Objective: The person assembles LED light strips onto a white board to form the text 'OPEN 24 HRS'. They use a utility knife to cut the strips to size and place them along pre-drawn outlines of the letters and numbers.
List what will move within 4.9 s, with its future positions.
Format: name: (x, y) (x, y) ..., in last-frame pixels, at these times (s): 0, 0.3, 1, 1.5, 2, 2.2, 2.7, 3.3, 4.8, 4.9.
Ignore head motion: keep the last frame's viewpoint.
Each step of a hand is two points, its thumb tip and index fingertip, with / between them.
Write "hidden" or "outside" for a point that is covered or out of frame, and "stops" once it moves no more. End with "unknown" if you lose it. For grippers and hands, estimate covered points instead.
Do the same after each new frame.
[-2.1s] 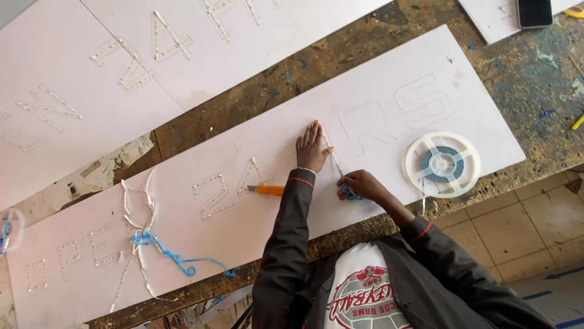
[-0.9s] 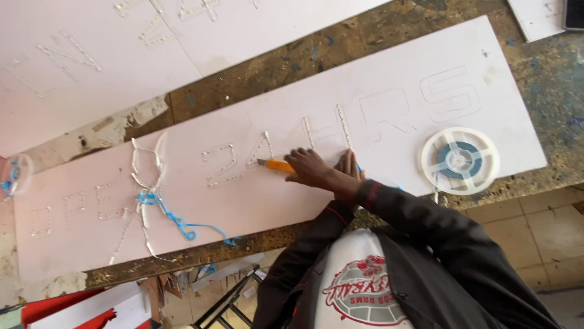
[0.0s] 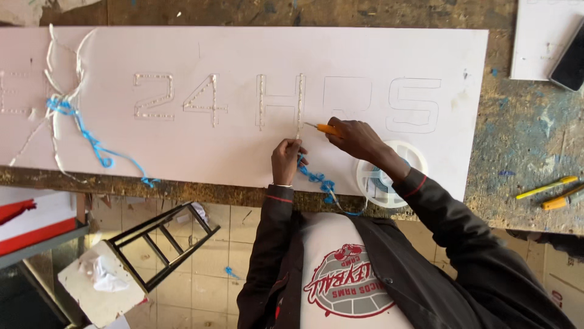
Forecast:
orange utility knife: (330, 131) (326, 132) (323, 132) (322, 134) (322, 135) (322, 134) (320, 133) (318, 133) (323, 131) (335, 124)

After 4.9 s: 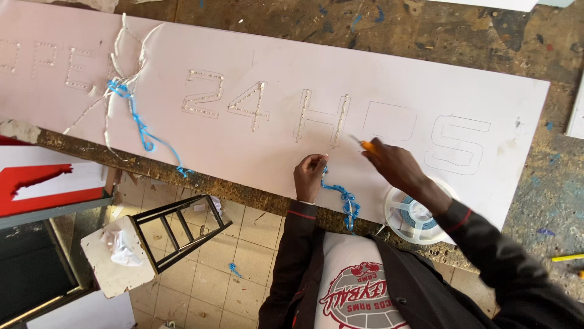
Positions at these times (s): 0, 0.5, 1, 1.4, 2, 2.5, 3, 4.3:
orange utility knife: (370, 147) (459, 151) stops
LED strip with blue peel-off backing: (345, 196) (362, 197) (358, 192) (354, 168) (356, 168) (358, 158) stops
left hand: (326, 159)/(326, 159) (357, 188)/(339, 163) (316, 149)/(317, 146) (303, 131)/(299, 121) (308, 118)/(306, 116) (301, 117)/(300, 115) (301, 117)/(301, 116) (305, 120)/(308, 119)
right hand: (366, 156)/(372, 151) (372, 173)/(373, 162) (344, 170)/(340, 173) (371, 180)/(391, 170) (337, 128)/(335, 129) (339, 121)/(344, 131) stops

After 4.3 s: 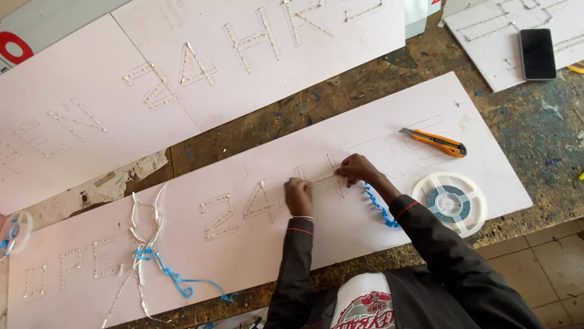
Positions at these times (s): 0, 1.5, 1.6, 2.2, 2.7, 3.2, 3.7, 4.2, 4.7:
orange utility knife: (435, 143) (362, 173) (346, 186) (339, 188) stops
LED strip with blue peel-off backing: (369, 190) (352, 173) (368, 183) stops
left hand: (307, 187)/(310, 185) (336, 187)/(329, 171) (330, 184)/(327, 172) (329, 185)/(327, 173) (328, 185)/(327, 174) (336, 186)/(330, 173) stops
right hand: (336, 173)/(343, 178) (357, 189)/(362, 176) (341, 189)/(348, 189) (338, 192)/(344, 192) (338, 192)/(343, 191) (339, 194)/(342, 193) stops

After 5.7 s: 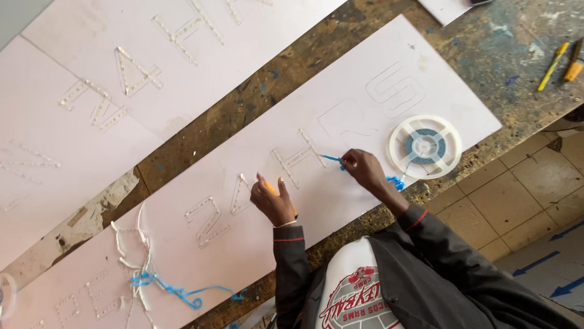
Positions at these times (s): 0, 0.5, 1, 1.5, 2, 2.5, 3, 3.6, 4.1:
orange utility knife: (269, 187) (276, 202) stops
white plastic LED strip reel: (424, 146) (423, 146) (460, 103) (459, 54) stops
LED strip with blue peel-off backing: (345, 164) (363, 178) (388, 134) (382, 126) (426, 115) (405, 139) (401, 129) (369, 125) (357, 129)
left hand: (281, 179)/(259, 174) (342, 154)/(348, 155) (343, 122)/(343, 117) (332, 121)/(332, 114) (371, 124)/(370, 123) (314, 161)/(310, 159) (334, 147)/(331, 146) (337, 162)/(334, 162) (345, 165)/(336, 161)
right hand: (340, 164)/(342, 158) (385, 154)/(386, 142) (442, 116)/(446, 87) (505, 65)/(507, 63) (396, 133)/(392, 140) (488, 123)/(487, 120) (347, 144)/(345, 150) (338, 134)/(336, 133) (335, 148)/(332, 149)

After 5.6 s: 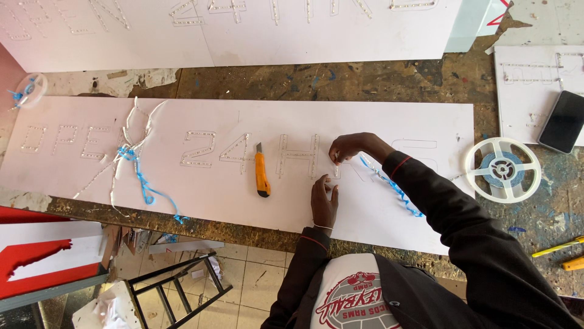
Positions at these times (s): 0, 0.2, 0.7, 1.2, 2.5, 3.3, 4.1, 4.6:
LED strip with blue peel-off backing: (365, 162) (365, 161) (366, 161) (364, 159) (366, 133) (362, 134) (347, 139) (364, 138)
left hand: (336, 186)/(329, 176) (338, 185)/(329, 172) (346, 193)/(335, 175) (351, 204)/(336, 174) (354, 209)/(337, 175) (354, 209)/(339, 176) (351, 187)/(340, 174) (338, 140)/(335, 136)
right hand: (337, 166)/(337, 165) (337, 165)/(337, 164) (335, 166)/(334, 163) (334, 167)/(336, 159) (343, 152)/(345, 144) (339, 145)/(340, 141) (331, 147)/(342, 130) (342, 135)/(345, 134)

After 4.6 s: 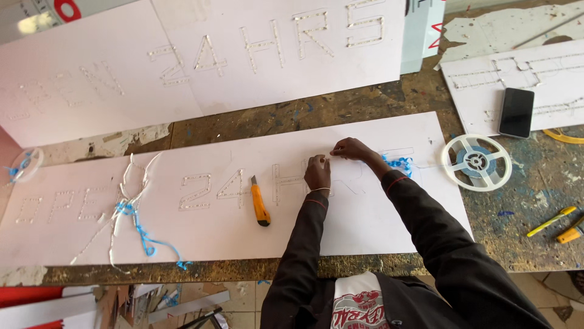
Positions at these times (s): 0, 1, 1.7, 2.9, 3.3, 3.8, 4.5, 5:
white plastic LED strip reel: (476, 163) (476, 163) (476, 163) (476, 163) (476, 163) (476, 163) (419, 198) (402, 211)
LED strip with blue peel-off backing: (351, 153) (363, 156) (367, 161) (359, 156) (368, 156) (374, 156) (370, 192) (357, 190)
left hand: (328, 159)/(324, 156) (328, 160)/(328, 161) (327, 162)/(331, 161) (320, 168)/(328, 160) (322, 168)/(328, 161) (355, 159)/(355, 156) stops
right hand: (331, 154)/(333, 153) (342, 153)/(346, 155) (376, 159)/(377, 157) (342, 159)/(347, 160) (351, 157)/(358, 159) (361, 151)/(366, 156) (367, 213)/(373, 203) (348, 226)/(351, 209)

